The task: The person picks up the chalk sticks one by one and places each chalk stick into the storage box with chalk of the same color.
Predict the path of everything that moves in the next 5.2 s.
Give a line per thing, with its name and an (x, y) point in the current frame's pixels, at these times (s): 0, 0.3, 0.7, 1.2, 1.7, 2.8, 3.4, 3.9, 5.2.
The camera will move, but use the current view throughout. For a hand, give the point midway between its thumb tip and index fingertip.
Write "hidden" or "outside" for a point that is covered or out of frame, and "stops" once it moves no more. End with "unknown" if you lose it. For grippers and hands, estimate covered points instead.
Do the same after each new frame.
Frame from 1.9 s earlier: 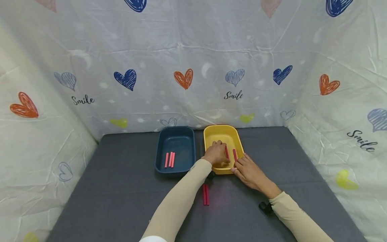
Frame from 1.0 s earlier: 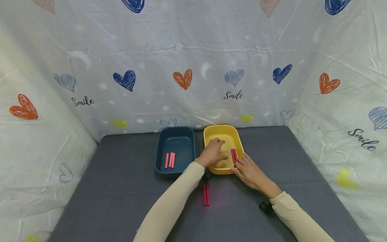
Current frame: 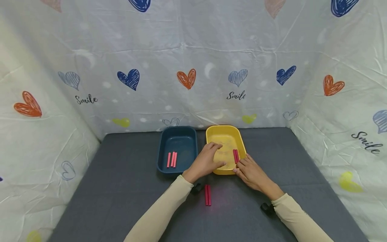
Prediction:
dark pink chalk stick: (206, 195) (206, 195) (206, 195) (206, 195) (206, 195) (206, 195) (207, 195) (207, 194) (204, 183)
left hand: (212, 153) (210, 155) (207, 162) (201, 168) (195, 176) (195, 188) (195, 191) (196, 192) (194, 182)

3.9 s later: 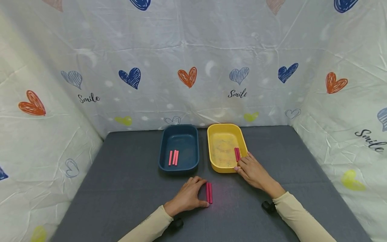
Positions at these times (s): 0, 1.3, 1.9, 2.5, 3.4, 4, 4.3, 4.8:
dark pink chalk stick: (207, 192) (205, 181) (204, 168) (210, 155) (219, 148) (225, 147) (227, 147) (229, 147)
left hand: (196, 190) (194, 180) (194, 167) (198, 155) (208, 147) (213, 147) (216, 146) (218, 147)

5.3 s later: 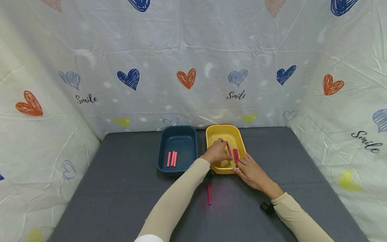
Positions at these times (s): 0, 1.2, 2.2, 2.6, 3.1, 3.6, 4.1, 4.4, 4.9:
left hand: (218, 149) (217, 148) (211, 154) (206, 161) (199, 169) (197, 178) (199, 186) (198, 189) (198, 191)

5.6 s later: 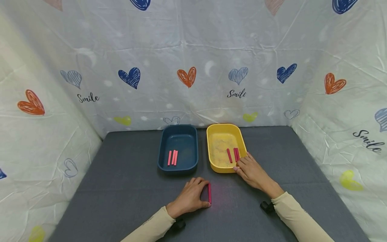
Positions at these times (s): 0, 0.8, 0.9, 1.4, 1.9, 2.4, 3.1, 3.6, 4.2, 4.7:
dark pink chalk stick: (210, 194) (207, 186) (207, 184) (205, 177) (204, 165) (209, 156) (217, 149) (219, 146) (222, 148) (224, 150)
left hand: (199, 191) (196, 184) (196, 183) (194, 175) (193, 164) (197, 155) (205, 149) (207, 146) (211, 148) (212, 150)

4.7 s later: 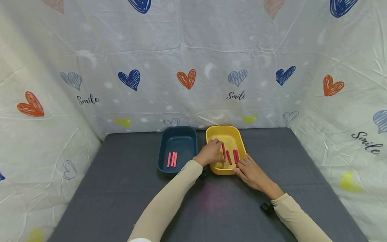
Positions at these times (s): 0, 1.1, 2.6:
left hand: (212, 151) (215, 155) (206, 159)

